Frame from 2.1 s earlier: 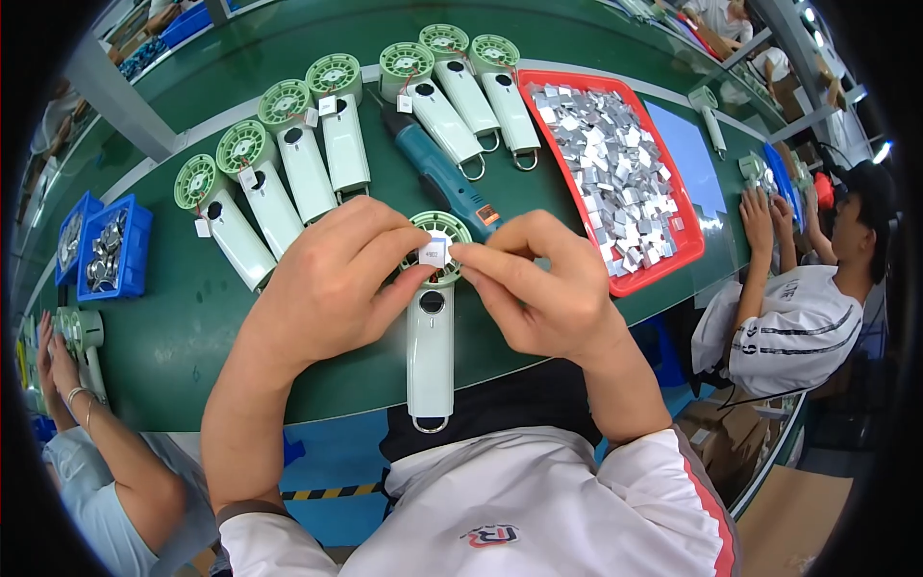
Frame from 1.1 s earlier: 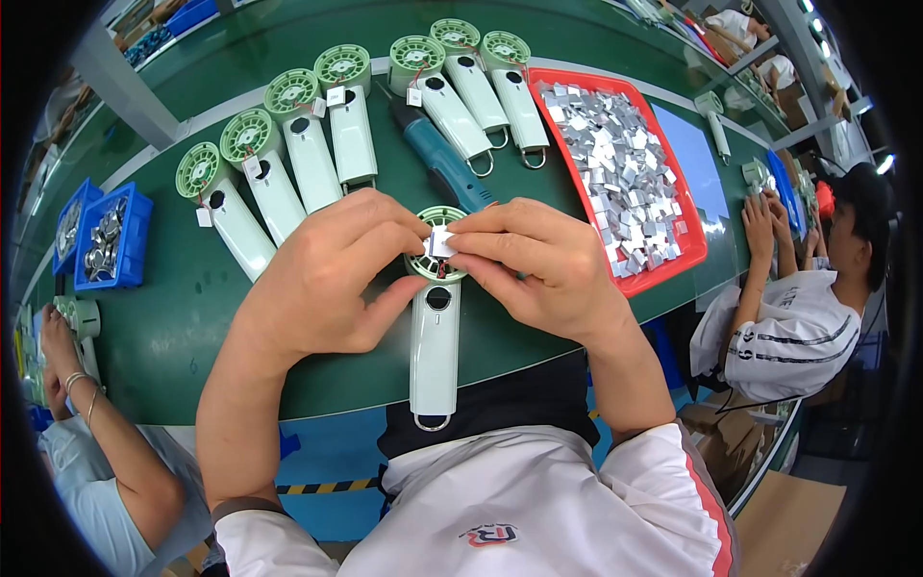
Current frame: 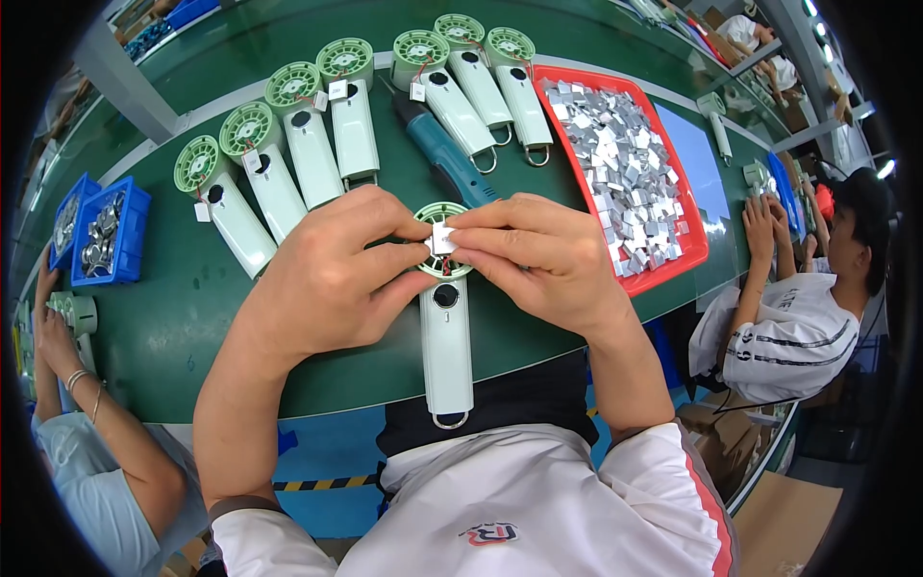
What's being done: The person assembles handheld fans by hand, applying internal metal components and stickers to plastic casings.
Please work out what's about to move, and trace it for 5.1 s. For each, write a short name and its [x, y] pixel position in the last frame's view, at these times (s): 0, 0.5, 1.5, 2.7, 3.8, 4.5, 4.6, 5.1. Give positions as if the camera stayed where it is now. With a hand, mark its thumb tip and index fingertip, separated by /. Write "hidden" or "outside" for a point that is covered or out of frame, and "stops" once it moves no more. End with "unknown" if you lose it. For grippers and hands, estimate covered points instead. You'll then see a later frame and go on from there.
white square wired chip: [443, 238] [442, 238] [442, 240] [451, 243] [456, 244] stops
left hand: [427, 278]/[428, 251] [427, 278]/[431, 252] [426, 282]/[429, 253] [423, 285]/[448, 243] [423, 285]/[450, 246] [422, 295]/[448, 255] stops
right hand: [466, 252]/[454, 232] [464, 253]/[453, 232] [464, 253]/[456, 236] [490, 258]/[461, 244] [511, 269]/[479, 262] [496, 285]/[465, 280] [507, 282]/[473, 276] [499, 282]/[464, 280]

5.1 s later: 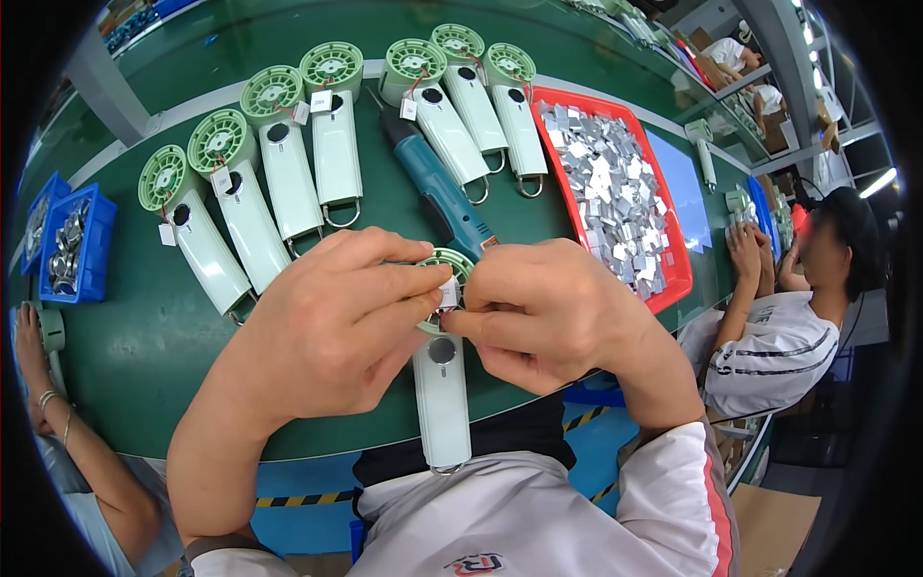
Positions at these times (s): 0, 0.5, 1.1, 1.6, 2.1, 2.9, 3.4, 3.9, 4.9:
right hand: [489, 324]/[455, 325] [486, 323]/[457, 325] [485, 329]/[445, 313] [489, 327]/[451, 314] [488, 329]/[451, 314] [487, 322]/[446, 318] [492, 321]/[453, 315] [458, 294]/[445, 269] [449, 286]/[446, 264]

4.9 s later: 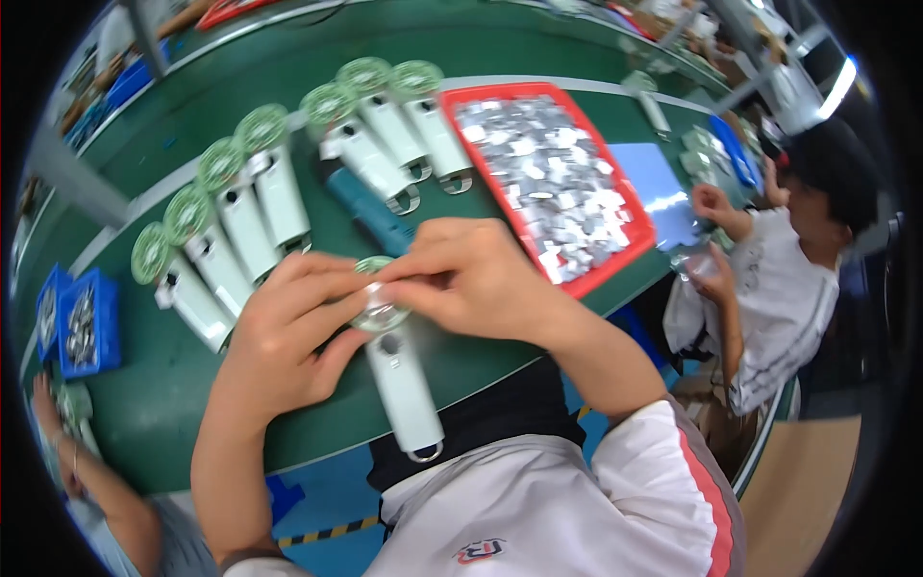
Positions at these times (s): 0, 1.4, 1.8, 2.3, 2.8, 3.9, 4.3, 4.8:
mint green handheld fan: [395, 359] [392, 366] [376, 370] [370, 367] stops
white square wired chip: [375, 296] [363, 298] [343, 304] [338, 301] stops
left hand: [364, 337]/[371, 298] [349, 339]/[352, 299] [331, 341]/[335, 303] [325, 342]/[328, 301] [323, 343]/[324, 301] [317, 341]/[322, 299] stops
right hand: [390, 294]/[383, 276] [563, 489]/[563, 483] [555, 383]/[568, 375] [672, 252]/[677, 235] [649, 275]/[653, 259] [656, 278]/[666, 262] stops

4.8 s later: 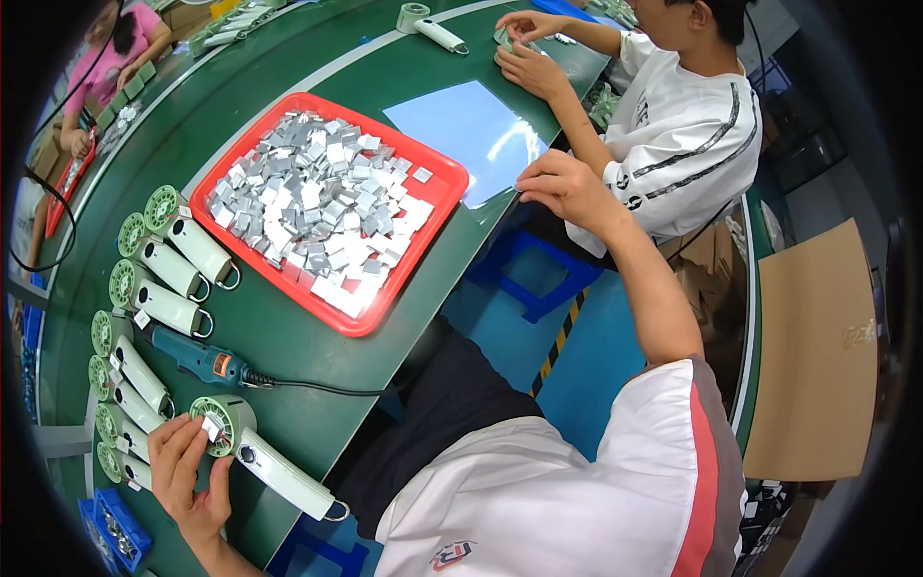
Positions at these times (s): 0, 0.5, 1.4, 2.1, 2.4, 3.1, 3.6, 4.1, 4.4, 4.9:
small blue square sticker: hidden hidden hidden [537, 160] [477, 166] [220, 419] [222, 419] stops
left hand: [222, 462]/[202, 433] [222, 461]/[201, 433] [224, 462]/[202, 433] [237, 452]/[211, 432] [239, 445]/[207, 421] [248, 447]/[214, 429] [246, 446]/[213, 429] [245, 444]/[212, 427] [244, 443]/[210, 425] [251, 448]/[218, 422]
right hand: [523, 198]/[522, 186] [524, 195]/[522, 187] [524, 196]/[525, 190] [537, 157]/[533, 153] [479, 168]/[472, 163] [239, 409]/[210, 421] [240, 409]/[213, 419] [244, 407]/[216, 416] stops

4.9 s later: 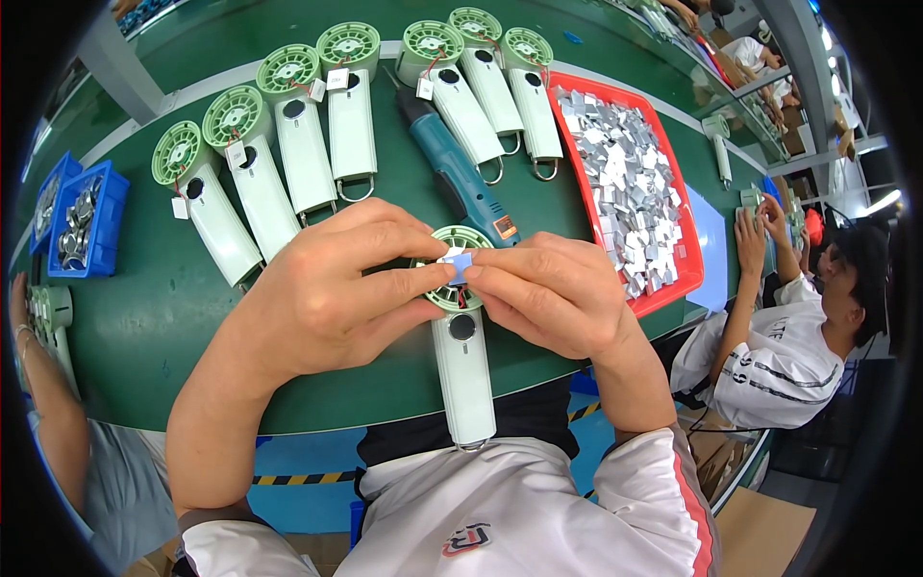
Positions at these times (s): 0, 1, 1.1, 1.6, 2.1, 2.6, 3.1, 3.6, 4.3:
mint green handheld fan: [461, 340] [463, 341] [461, 341] [462, 342] [455, 343] [458, 344] [454, 342] [455, 340] [483, 314]
left hand: [428, 316]/[458, 268] [427, 310]/[448, 271] [427, 310]/[447, 271] [421, 310]/[444, 273] [414, 314]/[440, 273] [421, 306]/[443, 266] [416, 304]/[441, 264] [420, 301]/[449, 257] [461, 288]/[473, 251]
right hand: [483, 280]/[472, 266] [503, 278]/[487, 265] [511, 281]/[486, 266] [504, 301]/[472, 284] [492, 301]/[473, 289] [485, 286]/[471, 269] [487, 288]/[470, 273] [490, 284]/[470, 270] [141, 193]/[120, 196]

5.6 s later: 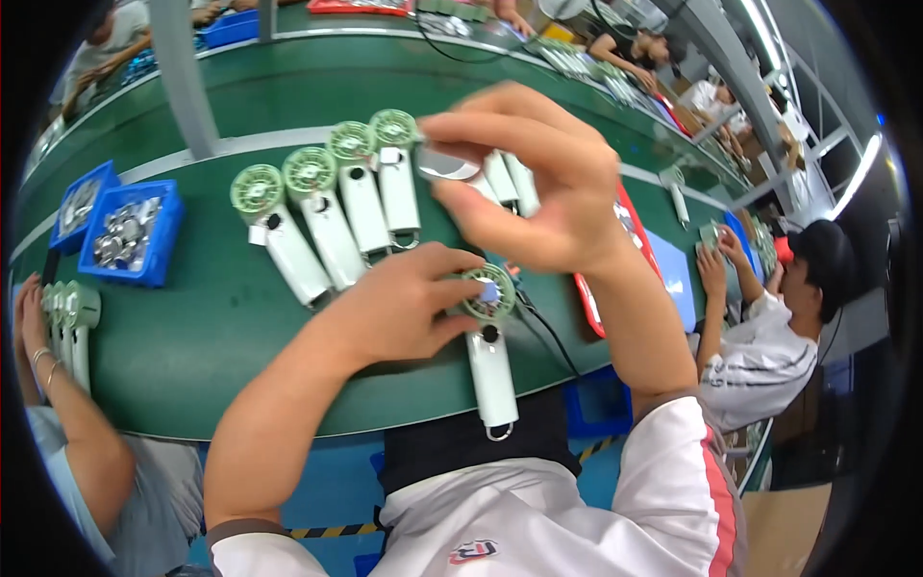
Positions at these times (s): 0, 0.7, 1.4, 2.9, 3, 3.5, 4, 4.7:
round silver metal cap: [448, 162] [521, 278] [494, 295] [488, 295] stops
right hand: [442, 190]/[417, 132] [516, 300]/[518, 257] [494, 313]/[496, 277] [499, 303]/[494, 288] [498, 303]/[493, 288] [507, 291]/[498, 279] [499, 295]/[499, 282] [489, 306]/[490, 297]

